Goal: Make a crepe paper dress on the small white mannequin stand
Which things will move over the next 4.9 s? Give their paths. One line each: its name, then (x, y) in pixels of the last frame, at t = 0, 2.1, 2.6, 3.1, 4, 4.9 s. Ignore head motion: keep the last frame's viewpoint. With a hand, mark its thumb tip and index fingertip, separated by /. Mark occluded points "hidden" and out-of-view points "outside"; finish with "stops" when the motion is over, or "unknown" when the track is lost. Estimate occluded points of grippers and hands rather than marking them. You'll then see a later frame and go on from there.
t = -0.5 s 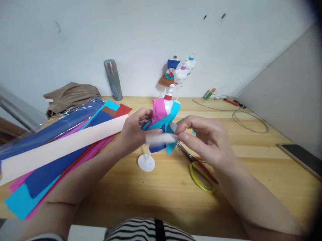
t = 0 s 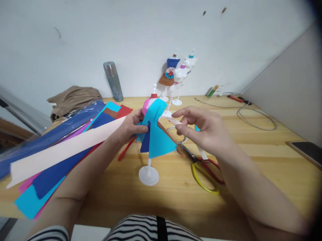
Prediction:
small white mannequin in a pink and turquoise crepe paper dress: (153, 131) (134, 141) (162, 134) (169, 132) (160, 131) (158, 129)
narrow pale pink paper strip: (175, 122) (172, 155) stops
left hand: (153, 130)/(153, 116) (135, 127)/(139, 135) (159, 138)/(159, 122) (164, 125)/(166, 127) (166, 130)/(158, 122) (164, 128)/(155, 123)
right hand: (172, 125)/(173, 120) (158, 132)/(158, 138) (170, 130)/(170, 133) (172, 128)/(169, 123) (166, 124)/(172, 129) (163, 128)/(165, 134)

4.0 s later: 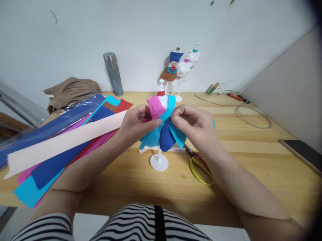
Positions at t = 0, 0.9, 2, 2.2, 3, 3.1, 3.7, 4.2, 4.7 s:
right hand: (168, 117)/(173, 123) (165, 122)/(166, 127) (172, 121)/(171, 128) (170, 120)/(174, 128) (172, 117)/(177, 122) (174, 114)/(175, 121) (170, 120)/(173, 128) (165, 120)/(172, 129) (165, 120)/(174, 128)

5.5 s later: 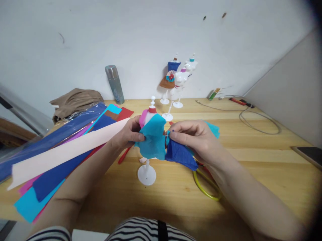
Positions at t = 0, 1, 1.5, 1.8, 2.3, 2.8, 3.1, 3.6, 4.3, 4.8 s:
small white mannequin in a pink and turquoise crepe paper dress: (151, 136) (144, 142) (149, 142) (149, 142) (154, 135) (155, 134) (154, 134) (151, 134) stops
left hand: (144, 139)/(150, 128) (137, 146)/(142, 139) unknown
right hand: (164, 136)/(169, 140) (162, 141)/(167, 146) (163, 147)/(166, 154) (163, 145)/(164, 153) (164, 137)/(168, 148) (163, 137)/(164, 143) (162, 136)/(163, 143) (161, 138)/(162, 145) stops

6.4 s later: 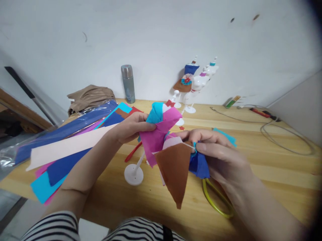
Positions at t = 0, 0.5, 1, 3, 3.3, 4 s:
small white mannequin in a pink and turquoise crepe paper dress: (156, 133) (154, 135) (152, 138) (145, 144) (149, 146) (165, 142)
left hand: (161, 129)/(160, 130) (158, 132)/(152, 132) (155, 131)/(156, 131) (141, 136)/(148, 138) (149, 137)/(150, 141) (166, 137)/(165, 137)
right hand: (192, 143)/(191, 148) (195, 145)/(194, 150) (200, 146)/(199, 151) (220, 163)/(192, 158) unknown

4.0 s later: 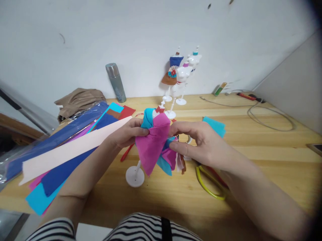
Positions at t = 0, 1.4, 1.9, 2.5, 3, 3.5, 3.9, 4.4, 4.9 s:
small white mannequin in a pink and turquoise crepe paper dress: (152, 138) (168, 136) (164, 137) (165, 138) (162, 139) (161, 142) (164, 136) (156, 133) (154, 132)
left hand: (152, 133)/(152, 133) (153, 125)/(156, 122) (156, 142)/(150, 144) (163, 143)/(153, 142) (154, 135)/(163, 118) (158, 133)/(170, 129) (165, 146)/(166, 131) (161, 137)/(160, 127) (156, 135)/(157, 125)
right hand: (163, 142)/(165, 145) (159, 139)/(172, 134) (159, 140)/(171, 135) (158, 140)/(169, 137) (158, 141)/(162, 134) (158, 144)/(155, 130) (159, 139)/(161, 130) (169, 132)/(167, 116) (160, 136)/(170, 142)

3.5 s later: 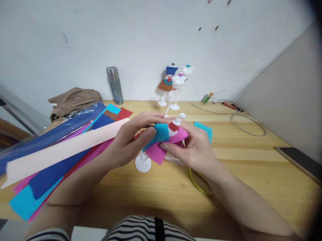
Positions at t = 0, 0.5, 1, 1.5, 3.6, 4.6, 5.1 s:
small white mannequin in a pink and turquoise crepe paper dress: (162, 139) (163, 135) (155, 132) (154, 131) (147, 142) (143, 146) (142, 149)
left hand: (161, 130)/(170, 127) (163, 144)/(165, 130) (160, 136)/(159, 127) (156, 134)/(156, 126) (146, 143)/(148, 138) (130, 136)/(148, 141) (133, 147)/(150, 146)
right hand: (158, 141)/(156, 129) (159, 138)/(161, 130) (168, 131)/(166, 117) (160, 135)/(168, 141) (165, 140)/(164, 146) (164, 148)/(163, 159) (164, 148)/(165, 159)

